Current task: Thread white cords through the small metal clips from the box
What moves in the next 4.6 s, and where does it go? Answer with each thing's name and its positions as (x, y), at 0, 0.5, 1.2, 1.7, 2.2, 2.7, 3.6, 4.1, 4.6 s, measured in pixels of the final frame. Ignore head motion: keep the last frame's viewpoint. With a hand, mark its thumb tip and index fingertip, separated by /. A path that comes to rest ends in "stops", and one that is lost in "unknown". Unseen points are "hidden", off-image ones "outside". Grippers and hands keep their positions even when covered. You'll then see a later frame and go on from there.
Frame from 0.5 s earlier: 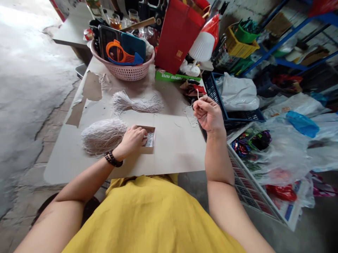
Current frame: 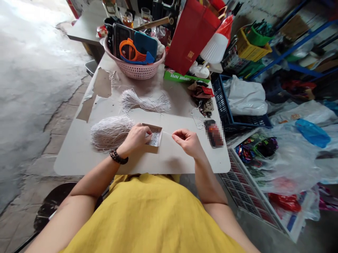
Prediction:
white cord: (168, 134) (161, 136) (157, 130) (157, 131) (172, 135) (158, 127) (154, 128) (154, 124) (157, 130)
left hand: (151, 135)/(151, 137) (151, 134)/(152, 129) (158, 133)/(155, 131) (153, 124)/(152, 127) (156, 126)/(154, 119) (154, 124)/(155, 126) (153, 124)/(155, 127) (156, 127)/(154, 130) (161, 132)/(158, 138)
right hand: (172, 136)/(172, 137) (162, 138)/(161, 140) (158, 131)/(156, 133) (158, 134)/(154, 133) (194, 127)/(193, 135) (161, 129)/(159, 128) (156, 132)/(154, 133) (159, 128)/(154, 123) (160, 130)/(158, 133)

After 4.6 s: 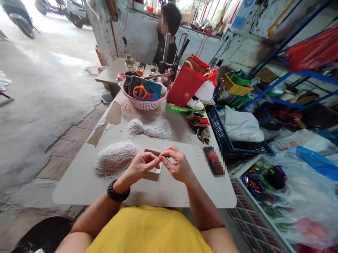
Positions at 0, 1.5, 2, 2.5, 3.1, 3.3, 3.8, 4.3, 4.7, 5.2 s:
left hand: (163, 159)/(159, 164) (161, 165)/(158, 167) (161, 162)/(158, 169) (160, 160)/(160, 164) (160, 155)/(159, 156) (160, 157)/(159, 158) (162, 162)/(161, 163) (161, 156)/(158, 159) stops
right hand: (161, 157)/(159, 160) (160, 165)/(155, 161) (164, 170)/(159, 169) (164, 166)/(159, 166) (163, 155)/(161, 156) (163, 155)/(161, 156) (161, 159)/(159, 160) (162, 157)/(159, 156) (161, 157)/(159, 157) (161, 158)/(161, 159)

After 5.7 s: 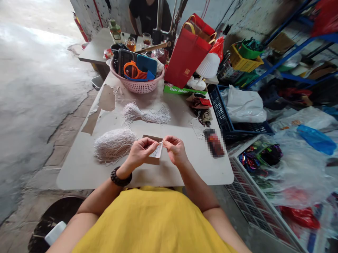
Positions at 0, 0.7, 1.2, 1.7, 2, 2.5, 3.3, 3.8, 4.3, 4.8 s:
white cord: (161, 143) (157, 147) (158, 146) (157, 154) (156, 157) (111, 139) hidden hidden hidden hidden
thick bundle of white cords: (114, 145) (114, 145) (114, 145) (114, 145) (114, 145) (114, 145) (119, 142) (121, 144) (122, 143) (123, 141)
left hand: (161, 144)/(157, 147) (155, 147)/(153, 150) (155, 145)/(153, 148) (155, 154)/(155, 159) (152, 158)/(152, 162) (110, 139)/(111, 140) (129, 155)/(121, 131) (126, 155)/(119, 127) (127, 150)/(120, 136) (128, 147)/(121, 142)
right hand: (163, 142)/(165, 142) (159, 149)/(158, 147) (163, 147)/(160, 150) (159, 152)/(156, 155) (158, 155)/(163, 162) (160, 146)/(166, 155) (171, 140)/(178, 143) (172, 95)/(186, 79) (190, 100)/(205, 79) (150, 171)/(148, 150)

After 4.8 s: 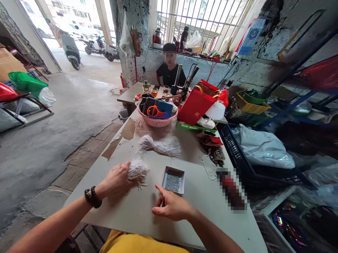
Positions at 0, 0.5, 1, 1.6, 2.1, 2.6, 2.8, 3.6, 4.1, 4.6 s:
tangled white cord: (209, 167) (209, 167) (209, 167) (209, 167) (210, 174) (217, 164) (220, 159) (223, 161) stops
thick bundle of white cords: (135, 171) (137, 171) (136, 172) (143, 174) (140, 175) stops
left hand: (136, 178)/(131, 171) (139, 177)/(132, 173) (136, 177)/(133, 171) (136, 180)/(126, 172) (136, 180)/(128, 157) (159, 174)/(159, 159) (176, 163)/(176, 152) (219, 161)/(218, 156) (212, 149)/(211, 152) (210, 145)/(211, 151)
right hand: (154, 213)/(155, 185) (153, 212)/(154, 184) (137, 201)/(141, 164) (189, 189)/(187, 182) (207, 167)/(206, 167) unknown

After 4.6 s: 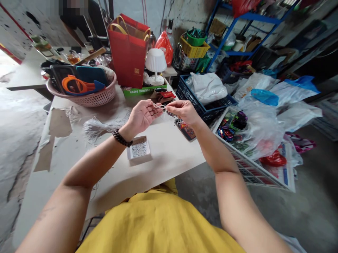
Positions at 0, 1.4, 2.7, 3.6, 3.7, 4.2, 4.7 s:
tangled white cord: (163, 109) (163, 119) (165, 115) (163, 117) (163, 116) (164, 113) (159, 114)
left hand: (152, 99)/(156, 104) (165, 114)/(163, 115) (164, 116)/(165, 116) (162, 115)/(162, 116) (162, 115)/(162, 116) (162, 113)/(163, 115) (161, 117)/(163, 118)
right hand: (165, 107)/(166, 108) (164, 114)/(165, 115) (167, 115)/(167, 115) (166, 114)/(166, 114) (166, 115)/(166, 115) (165, 112)/(167, 113) (164, 116)/(165, 116)

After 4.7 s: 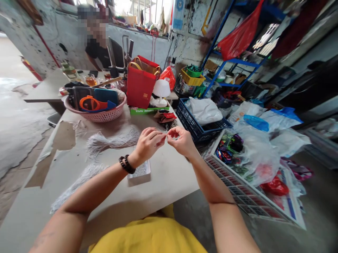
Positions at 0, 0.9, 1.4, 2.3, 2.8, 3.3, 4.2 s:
left hand: (166, 138)/(168, 138) (166, 136)/(169, 136) (165, 133)/(166, 133) (162, 133)/(163, 129) (164, 131)/(164, 135) (151, 132)/(150, 135) (152, 127)/(154, 127)

